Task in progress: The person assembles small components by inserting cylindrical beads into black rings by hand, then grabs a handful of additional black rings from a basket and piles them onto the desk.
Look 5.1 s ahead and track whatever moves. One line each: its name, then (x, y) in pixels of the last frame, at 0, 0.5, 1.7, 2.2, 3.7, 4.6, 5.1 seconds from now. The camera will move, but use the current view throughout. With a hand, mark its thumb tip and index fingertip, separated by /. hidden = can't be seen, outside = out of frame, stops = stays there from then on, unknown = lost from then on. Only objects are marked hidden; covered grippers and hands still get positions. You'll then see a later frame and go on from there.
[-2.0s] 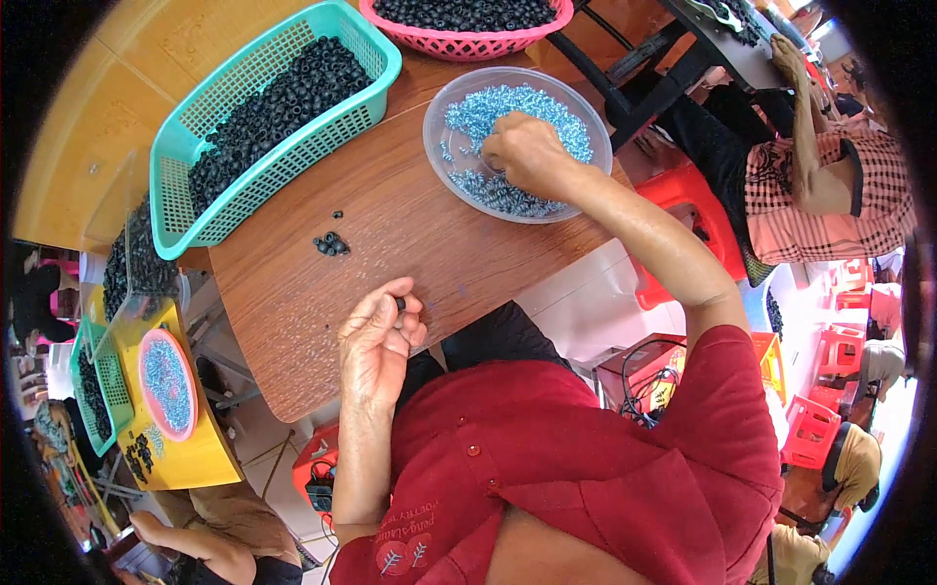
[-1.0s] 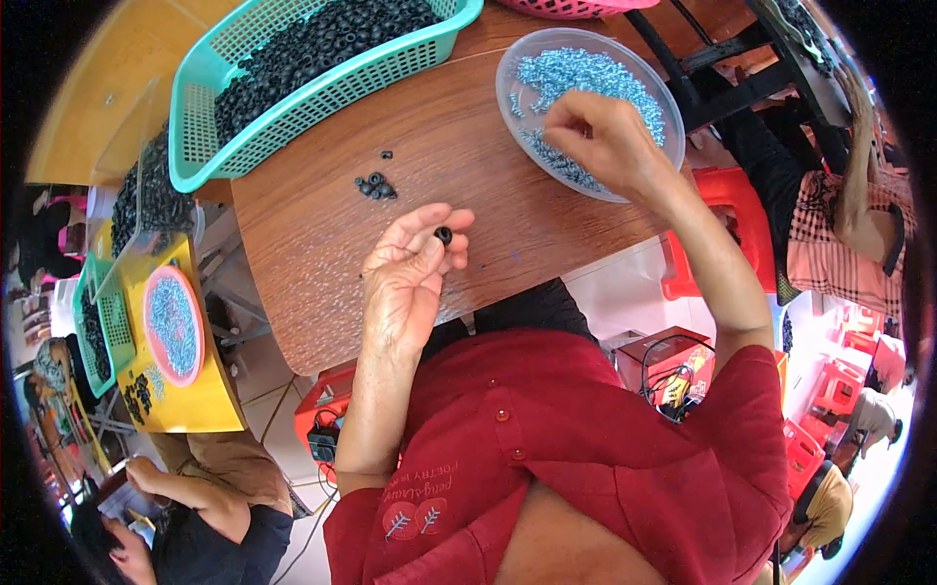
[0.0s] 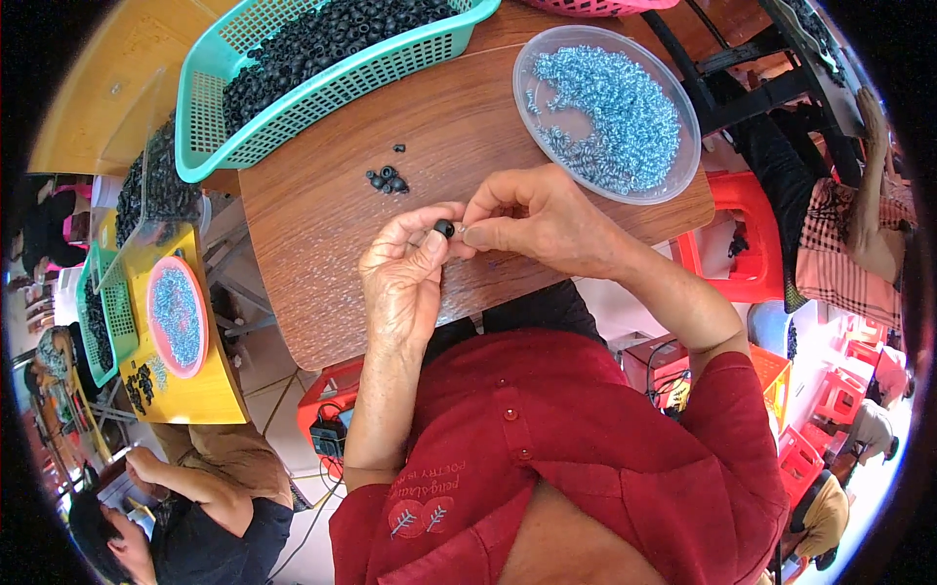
black ring: (444, 228) (448, 230) (401, 237) (423, 228) (451, 239) (496, 177) hidden
small black plug: (398, 146) (398, 146) (398, 146) (434, 223) hidden hidden hidden
left hand: (440, 234)/(442, 211) (442, 238)/(445, 219) (399, 242)/(403, 231) (423, 237)/(420, 217) (447, 246)/(447, 230) (390, 236)/(385, 223) (364, 205)/(372, 174)
right hand: (473, 238)/(472, 236) (471, 236)/(473, 239) (404, 147)/(406, 137) (448, 228)/(454, 221) (461, 241)/(455, 237) (501, 184)/(483, 180) outside

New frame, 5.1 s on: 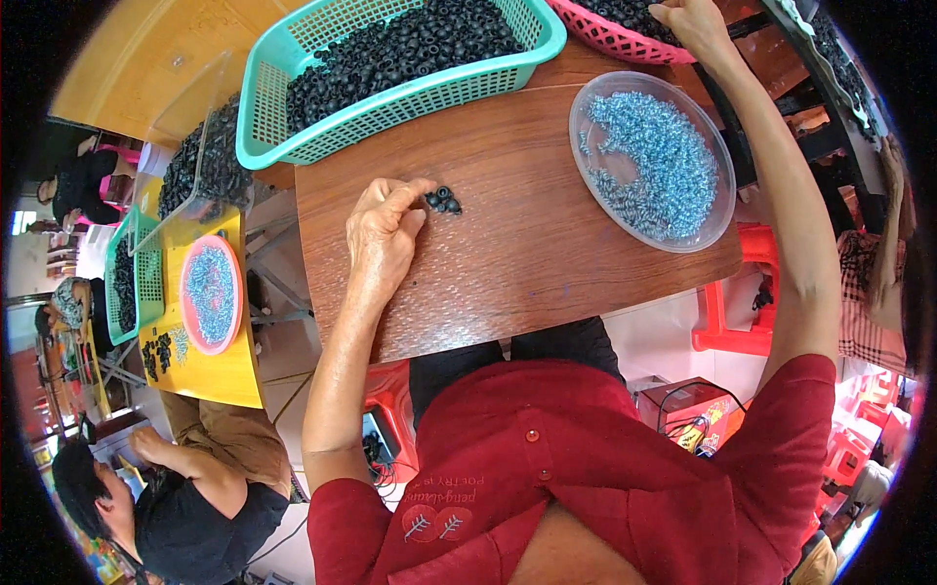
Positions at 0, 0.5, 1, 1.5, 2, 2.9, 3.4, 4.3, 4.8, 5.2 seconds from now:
black ring: (432, 199) (423, 223) (490, 251) (517, 262) (525, 269) (522, 267) (521, 267) (519, 265) (473, 269) (458, 267)
left hand: (417, 218)/(430, 190) (420, 235)/(417, 218) (467, 253)/(478, 244) (501, 263)/(507, 254) (512, 269)/(517, 263) (508, 268)/(517, 261) (509, 266)/(517, 261) (512, 271)/(511, 256) (462, 273)/(474, 260) (446, 274)/(457, 259)
right hand: (656, 12)/outside (633, 66)/(631, 51) (510, 259)/(504, 245) (590, 217)/(586, 204) (622, 149)/(619, 140) (605, 133)/(606, 129) (601, 137)/(600, 132) (533, 272)/(535, 263) (472, 214)/(478, 210) (428, 188)/(431, 180)

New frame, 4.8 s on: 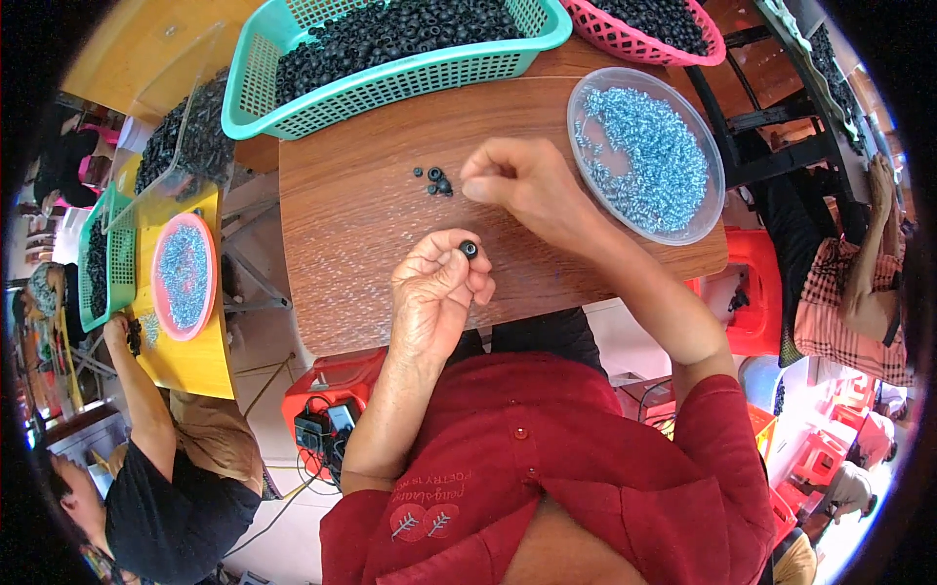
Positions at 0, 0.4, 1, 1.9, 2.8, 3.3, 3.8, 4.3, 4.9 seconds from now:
black ring: (468, 249) (452, 247) (462, 245) (487, 236) (499, 243) (503, 247) (509, 255) (508, 256) (516, 262)
small black plug: (417, 171) hidden hidden (501, 233) hidden hidden hidden hidden hidden
left hand: (455, 253)/(467, 242) (437, 255)/(449, 240) (452, 252)/(462, 240) (472, 240)/(482, 228) (489, 247)/(492, 232) (498, 251)/(497, 237) (510, 262)/(504, 248) (507, 262)/(498, 245) (501, 272)/(506, 249)
right hand: (467, 194)/(472, 191) (418, 168)/(422, 161) (499, 170)/(503, 166) (514, 235)/(506, 224) (516, 256)/(514, 238) (517, 259)/(517, 238) (518, 270)/(511, 241) (517, 279)/(495, 250) (512, 275)/(510, 275)

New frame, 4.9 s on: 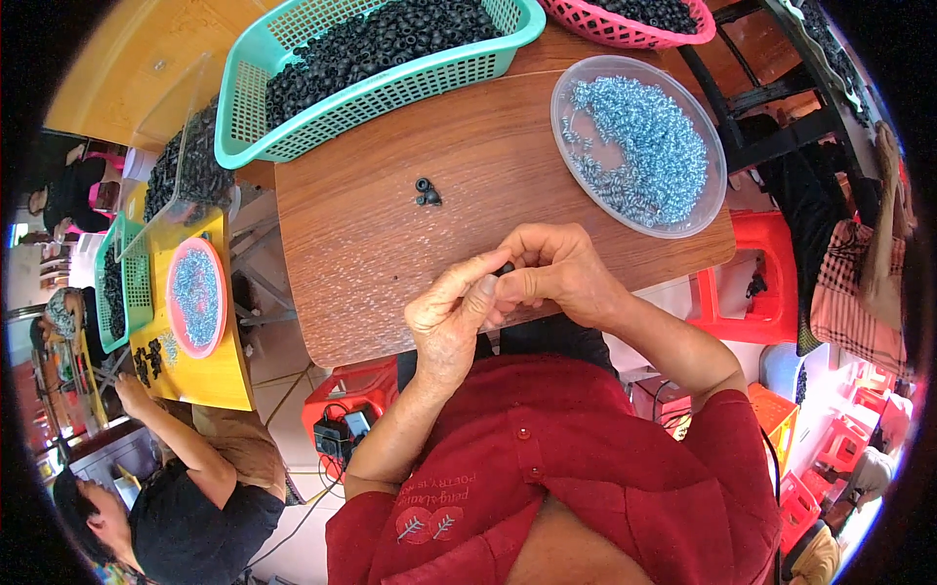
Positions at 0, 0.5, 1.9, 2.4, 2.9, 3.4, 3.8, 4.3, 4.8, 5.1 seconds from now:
black ring: (504, 271) (526, 201) hidden hidden hidden hidden hidden hidden hidden hidden
black ring: (422, 184) (422, 184) (467, 202) (462, 214) (461, 229) (464, 227) (441, 228) (441, 231) (467, 241) (466, 244)
small black plug: hidden hidden hidden hidden hidden hidden (465, 229) (471, 250) (476, 270) (471, 275)
left hand: (490, 282)/(493, 258) (427, 228)/(426, 211) (456, 202)/(458, 187) (460, 217)/(461, 196) (462, 240)/(452, 220) (464, 241)/(452, 222) (448, 234)/(438, 217) (444, 226)/(458, 217) (467, 236)/(482, 228) (465, 237)/(482, 231)
right hand: (499, 284)/(498, 284) (522, 219)/(532, 238) (494, 210)/(487, 190) (494, 223)/(487, 208) (479, 235)/(477, 219) (486, 230)/(485, 213) (479, 234)/(482, 223) (483, 275)/(490, 258) (607, 155)/(603, 147) (612, 140)/(605, 130)

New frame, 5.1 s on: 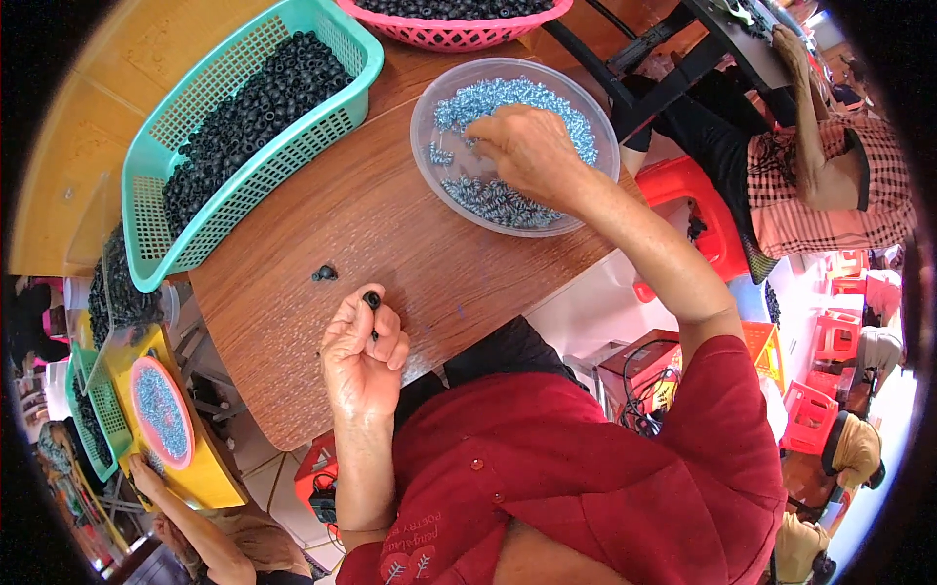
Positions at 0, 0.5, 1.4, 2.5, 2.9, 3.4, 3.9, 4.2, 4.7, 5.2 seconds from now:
black ring: (372, 300) (383, 301) (383, 301) (395, 305) (393, 298) (393, 303) (354, 284) (355, 286) (353, 287) (378, 299)
small black plug: (375, 336) hidden hidden hidden hidden hidden (375, 313) (376, 314) (378, 316) (391, 290)
blue cylindrical bead: hidden hidden hidden (458, 164) (413, 262) hidden hidden hidden hidden hidden
left hand: (357, 303)/(373, 290) (368, 304)/(384, 294) (366, 304)/(385, 295) (379, 308)/(395, 297) (379, 306)/(392, 289) (384, 312)/(390, 294) (338, 293)/(354, 279) (342, 299)/(359, 282) (339, 298)/(360, 280) (368, 311)/(377, 290)
right hand: (484, 151)/(475, 142) (499, 165)/(496, 163) (495, 150)/(491, 149) (470, 160)/(458, 155) (425, 258)/(414, 248) (406, 307)/(405, 294) (403, 311)/(398, 301) (396, 330)/(389, 320) (398, 331)/(389, 315) (402, 297)/(388, 285)

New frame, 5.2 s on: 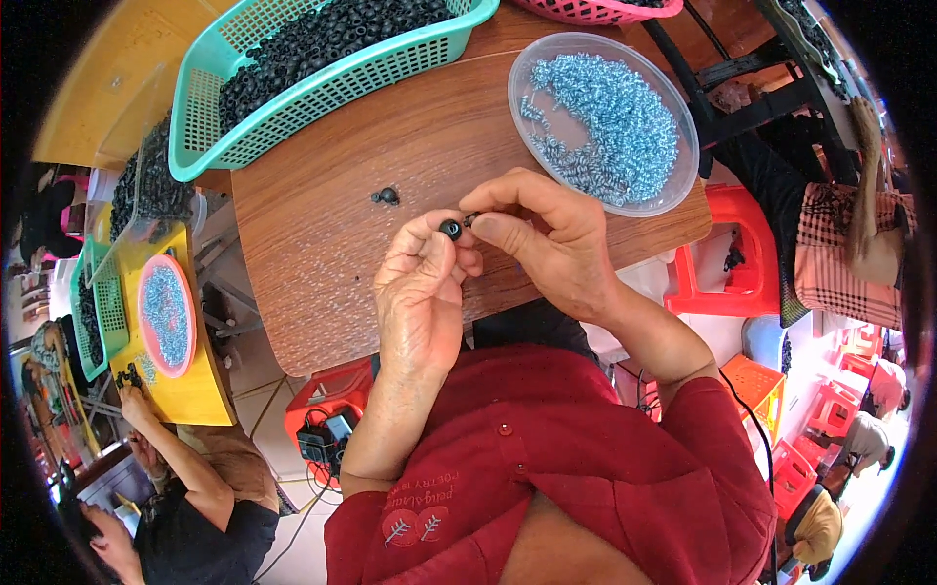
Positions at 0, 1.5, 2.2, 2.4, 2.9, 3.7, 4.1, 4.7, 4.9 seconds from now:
black ring: (449, 228) (464, 244) (477, 260) (479, 262) (467, 262) hidden hidden hidden hidden
black ring: (388, 195) (388, 195) (388, 195) (388, 195) (388, 195) (408, 188) (418, 185) (461, 223) (460, 233)
small black plug: (470, 219) (475, 244) hidden hidden hidden hidden hidden hidden hidden
left hand: (438, 237)/(449, 219) (459, 252)/(455, 230) (472, 265)/(470, 247) (474, 266)/(471, 252) (449, 260)/(450, 272) (384, 212)/(386, 189) (399, 198)/(403, 185) (463, 240)/(455, 222) (468, 251)/(454, 233)
right hand: (480, 230)/(468, 214) (482, 259)/(480, 234) (491, 282)/(466, 249) (487, 280)/(461, 249) (479, 282)/(446, 250) (600, 16)/(588, 13) outside (480, 228)/(473, 213) (480, 240)/(475, 226)

